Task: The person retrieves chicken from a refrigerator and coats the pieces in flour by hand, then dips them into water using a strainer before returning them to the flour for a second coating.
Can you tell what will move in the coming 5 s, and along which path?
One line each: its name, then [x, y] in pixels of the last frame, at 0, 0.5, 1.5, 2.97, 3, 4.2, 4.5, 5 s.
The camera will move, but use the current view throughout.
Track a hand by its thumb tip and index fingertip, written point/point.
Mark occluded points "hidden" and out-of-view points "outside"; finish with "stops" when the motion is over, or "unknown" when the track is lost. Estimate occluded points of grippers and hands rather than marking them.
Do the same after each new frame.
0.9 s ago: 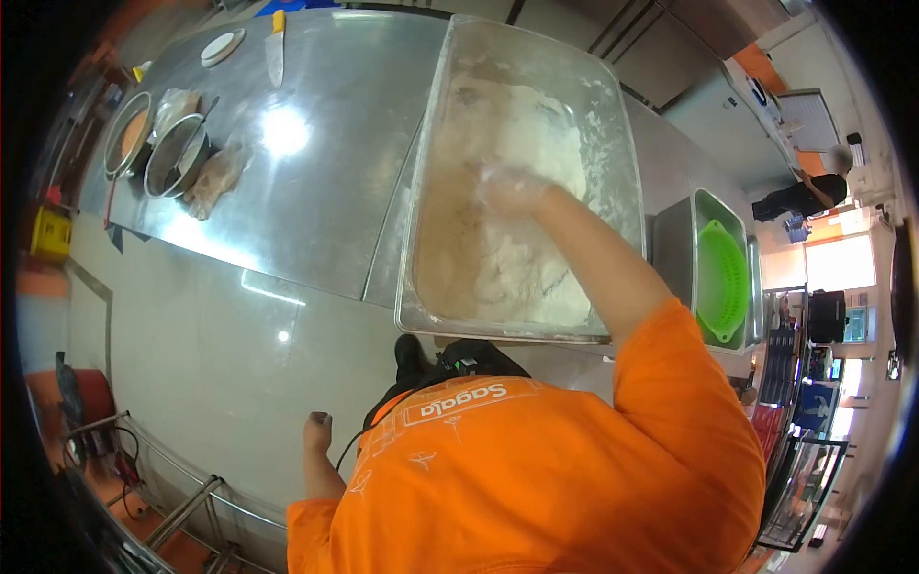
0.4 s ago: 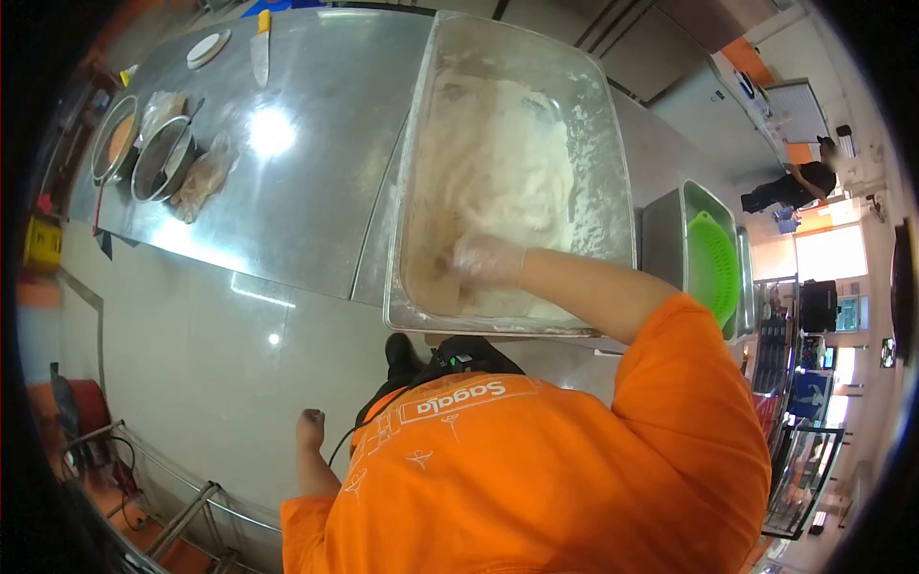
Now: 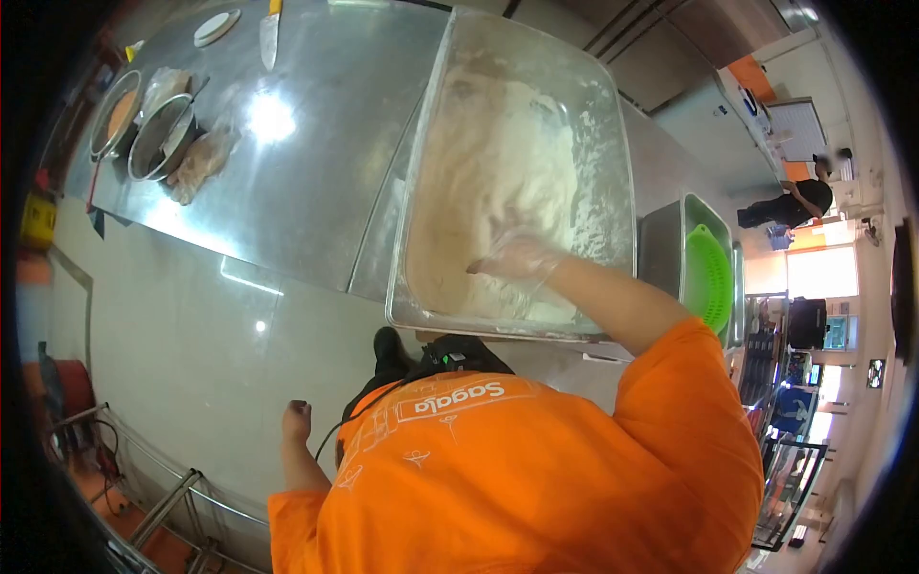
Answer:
flour-coated chicken piece: [503, 234] [486, 190] [432, 245] [448, 228] [449, 228] [482, 175] [498, 188] [442, 235]
right hand: [484, 248]/[485, 213] [485, 216]/[476, 203] [446, 271]/[444, 218] [455, 223]/[437, 189] [455, 219]/[441, 187] [474, 186]/[464, 179] [494, 188]/[499, 177] [437, 253]/[436, 240]

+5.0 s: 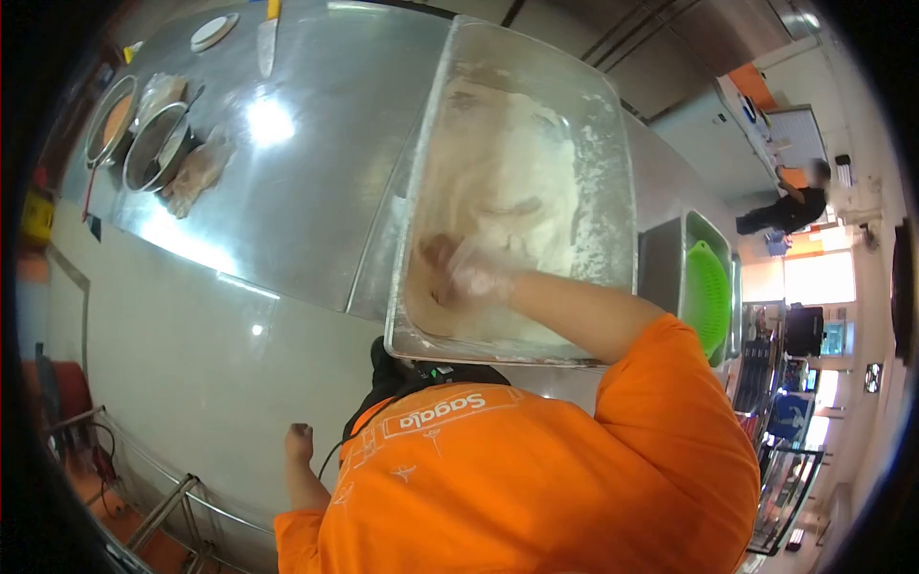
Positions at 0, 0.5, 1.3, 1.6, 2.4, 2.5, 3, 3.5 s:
flour-coated chicken piece: [441, 254] [508, 196] [434, 280] [473, 315] [486, 251] [489, 259] [499, 244] [449, 272]
left hand: [308, 429]/[302, 426] [308, 412]/[301, 410] [307, 421]/[302, 419] [303, 423]/[298, 420] [304, 412]/[299, 409] stops
right hand: [436, 272]/[435, 259] [502, 228]/[498, 205] [446, 295]/[447, 277] [470, 324]/[468, 313] [510, 286]/[498, 261] [526, 288]/[535, 269] [485, 276]/[489, 242] [459, 299]/[441, 265]

